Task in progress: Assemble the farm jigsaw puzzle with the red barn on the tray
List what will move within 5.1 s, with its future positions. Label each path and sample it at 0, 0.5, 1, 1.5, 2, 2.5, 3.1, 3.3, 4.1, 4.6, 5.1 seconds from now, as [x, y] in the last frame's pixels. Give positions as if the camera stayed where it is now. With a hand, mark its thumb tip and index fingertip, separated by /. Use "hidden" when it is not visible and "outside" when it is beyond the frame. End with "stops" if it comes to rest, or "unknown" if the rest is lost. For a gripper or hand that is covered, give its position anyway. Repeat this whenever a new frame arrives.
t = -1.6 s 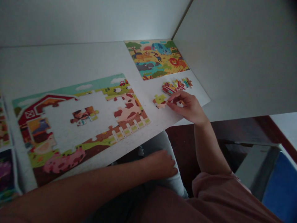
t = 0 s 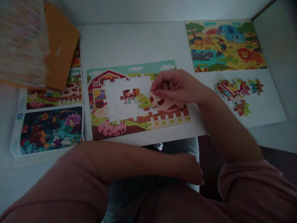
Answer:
right hand: [158, 96]/[154, 92] [156, 101]/[153, 96] [157, 106]/[153, 100] [157, 110]/[152, 101] [160, 115]/[154, 101] [158, 112]/[154, 101] [157, 102]/[153, 95] [155, 102]/[150, 97] [155, 104]/[145, 98] [154, 105]/[146, 98] [150, 104]/[141, 90]

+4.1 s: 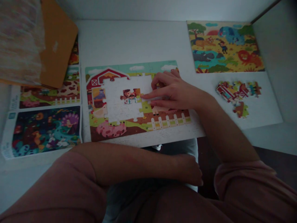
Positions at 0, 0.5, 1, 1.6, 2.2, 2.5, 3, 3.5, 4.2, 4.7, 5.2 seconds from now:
red-striped barn puzzle piece: [225, 92] [225, 92] [225, 92] [227, 90] [228, 88] [233, 87] [143, 51] [122, 86] [132, 95] [133, 94] [131, 96]
left hand: [194, 178]/[193, 182] [194, 178]/[193, 182] [193, 178]/[193, 182] [194, 177]/[194, 178] [193, 180]/[196, 177] [193, 179]/[195, 178] [197, 180]/[194, 183] [196, 181]/[191, 188] [193, 168]/[188, 170] [189, 164]/[185, 168] [190, 161]/[187, 165]
right hand: [156, 105]/[146, 98] [155, 106]/[147, 98] [152, 105]/[142, 90] [214, 80]/[206, 58] [229, 97]/[240, 87] [232, 95]/[246, 83] [153, 67]/[151, 27] [122, 96]/[121, 72] [135, 99]/[122, 84] [134, 104]/[124, 88] [135, 104]/[127, 88]

